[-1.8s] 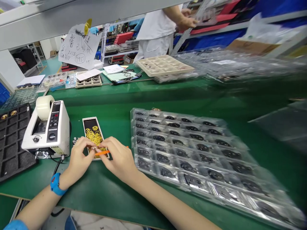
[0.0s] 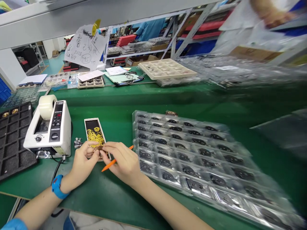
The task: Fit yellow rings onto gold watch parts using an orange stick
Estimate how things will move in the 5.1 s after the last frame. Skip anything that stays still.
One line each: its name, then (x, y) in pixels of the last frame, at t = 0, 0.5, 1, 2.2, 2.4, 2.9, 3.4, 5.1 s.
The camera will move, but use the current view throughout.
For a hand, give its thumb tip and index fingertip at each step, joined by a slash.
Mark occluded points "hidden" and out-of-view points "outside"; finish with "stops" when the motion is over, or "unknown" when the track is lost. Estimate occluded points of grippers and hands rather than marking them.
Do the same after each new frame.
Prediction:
orange stick: (117, 159) (112, 160) (115, 155) (117, 153) (116, 156) (115, 155) (115, 153) (132, 128)
gold watch case: (98, 149) (96, 153) (97, 150) (102, 155) (102, 159) (101, 161) (100, 158) (106, 104)
round metal case back: hidden (95, 152) (97, 149) (101, 153) (101, 158) (101, 160) (100, 157) hidden
piece of clear tape: hidden hidden hidden (77, 159) (103, 166) (102, 165) (101, 161) hidden
left hand: (100, 151)/(99, 147) (105, 156)/(97, 154) (102, 149)/(99, 153) (71, 153)/(70, 161) (98, 162)/(94, 170) (97, 159)/(94, 167) (94, 156)/(87, 157) (60, 165)/(60, 166)
right hand: (105, 150)/(104, 150) (102, 153)/(106, 161) (103, 149)/(109, 161) (109, 153)/(108, 159) (110, 157)/(108, 162) (108, 158)/(107, 163) (109, 156)/(108, 162) (132, 117)/(125, 129)

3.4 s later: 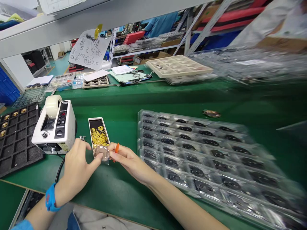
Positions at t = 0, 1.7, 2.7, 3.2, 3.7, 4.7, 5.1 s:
orange stick: (117, 150) (136, 127) (127, 122) (123, 120) (124, 150) (121, 160) (129, 155)
gold watch case: (102, 153) (110, 104) (112, 103) (143, 99) stops
gold watch case: hidden (48, 161) (102, 150) (94, 140) (95, 140) (95, 141) (98, 142)
left hand: (96, 153)/(90, 153) (64, 159)/(65, 160) (105, 144)/(104, 149) (96, 138)/(95, 135) (97, 140)/(96, 133) (97, 140)/(94, 132) (102, 144)/(97, 134)
right hand: (110, 152)/(110, 158) (135, 116)/(129, 128) (112, 105)/(115, 105) (121, 110)/(114, 120) (119, 147)/(115, 151) (118, 159)/(104, 158) (119, 150)/(111, 148)

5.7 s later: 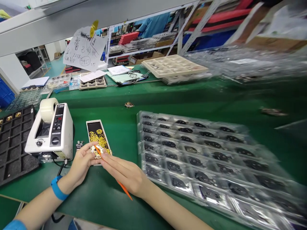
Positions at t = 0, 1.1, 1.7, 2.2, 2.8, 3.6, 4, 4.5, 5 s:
orange stick: (114, 172) (107, 166) (107, 157) (116, 152) (180, 116) (120, 147) (115, 148) (109, 150) (109, 151)
gold watch case: (97, 151) (95, 156) (97, 157) (86, 146) (88, 145) (98, 149) (100, 152) (100, 153) (97, 154)
round metal case back: hidden hidden hidden hidden hidden (103, 150) (101, 152) (101, 153) (97, 154)
left hand: (98, 152)/(98, 142) (100, 156)/(98, 149) (99, 162)/(102, 150) (92, 150)/(88, 140) (93, 148)/(87, 139) (101, 154)/(100, 141) (102, 157)/(103, 143) (103, 157)/(103, 146) (101, 154)/(98, 149)
right hand: (111, 169)/(102, 163) (110, 158)/(104, 159) (103, 156)/(101, 157) (114, 151)/(119, 157) (187, 120)/(184, 119) (106, 147)/(106, 152) (103, 149)/(103, 153) (104, 149)/(103, 152) (100, 151)/(102, 153)

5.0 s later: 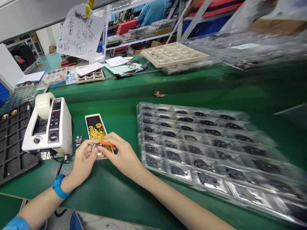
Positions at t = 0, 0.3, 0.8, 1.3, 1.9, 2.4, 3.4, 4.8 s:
orange stick: (109, 145) (105, 148) (117, 157) (115, 159) (114, 157) (123, 150) (115, 152) (116, 154)
gold watch case: (96, 149) (98, 149) (97, 151) (95, 151) (95, 151) (95, 153) (95, 150) (101, 161)
round metal case back: (97, 149) hidden hidden hidden hidden (97, 153) (96, 148) (101, 154)
left hand: (101, 148)/(98, 144) (99, 150)/(100, 149) (102, 149)/(97, 147) (99, 151)/(98, 148) (101, 151)/(99, 149) (100, 149)/(94, 149) (101, 149)/(98, 154) (63, 157)/(62, 166)
right hand: (100, 146)/(102, 148) (103, 146)/(103, 150) (104, 147)/(102, 147) (105, 151)/(100, 150) (105, 151)/(100, 150) (108, 145)/(107, 146) (102, 148)/(110, 161) (107, 153)/(109, 158)

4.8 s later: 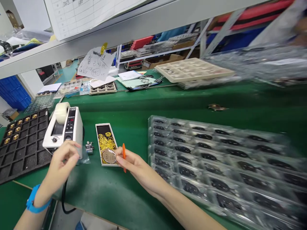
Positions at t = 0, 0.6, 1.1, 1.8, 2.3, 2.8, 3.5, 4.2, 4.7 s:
orange stick: (124, 157) (122, 160) (122, 159) (137, 164) (119, 112) (140, 132) (137, 161) (143, 168) (130, 172)
gold watch case: (110, 156) (109, 159) (107, 157) (100, 173) (114, 111) (146, 114) stops
gold watch case: hidden hidden hidden hidden hidden (51, 136) (105, 146) (106, 147) (109, 151)
round metal case back: (110, 156) (109, 161) (108, 159) (122, 179) hidden hidden hidden hidden hidden
piece of clear tape: (83, 156) (110, 166) (109, 162) hidden hidden hidden hidden hidden hidden
left hand: (78, 153)/(76, 161) (106, 161)/(103, 168) (102, 157)/(98, 161) (74, 179)/(81, 168) unknown
right hand: (115, 154)/(117, 162) (115, 158)/(114, 164) (113, 157)/(115, 164) (118, 154)/(122, 165) (116, 112)/(116, 114) (136, 121)/(131, 133) (125, 156)/(120, 157) (127, 161)/(120, 158) (121, 165)/(112, 160)

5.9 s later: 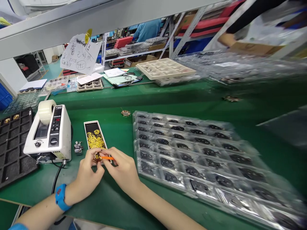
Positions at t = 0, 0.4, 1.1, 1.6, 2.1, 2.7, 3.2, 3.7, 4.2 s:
orange stick: (107, 158) (121, 158) (183, 116) (158, 119) (119, 147) (115, 150) (107, 153) (109, 150) (112, 166)
gold watch case: (97, 157) (92, 150) (82, 143) (88, 147) (97, 152) (99, 154) (98, 154) (98, 153) (100, 158)
left hand: (100, 163)/(101, 151) (93, 155)/(93, 144) (90, 146)/(82, 137) (96, 150)/(88, 141) (101, 157)/(101, 146) (102, 161)/(104, 147) (101, 153)/(101, 148) (101, 153)/(98, 148) (94, 156)/(100, 157)
right hand: (106, 154)/(102, 155) (106, 156)/(109, 160) (182, 121)/(185, 122) (157, 124)/(158, 129) (105, 149)/(105, 154) (104, 151)/(104, 156) (103, 153)/(102, 156) (101, 152)/(102, 151) (108, 158)/(104, 160)

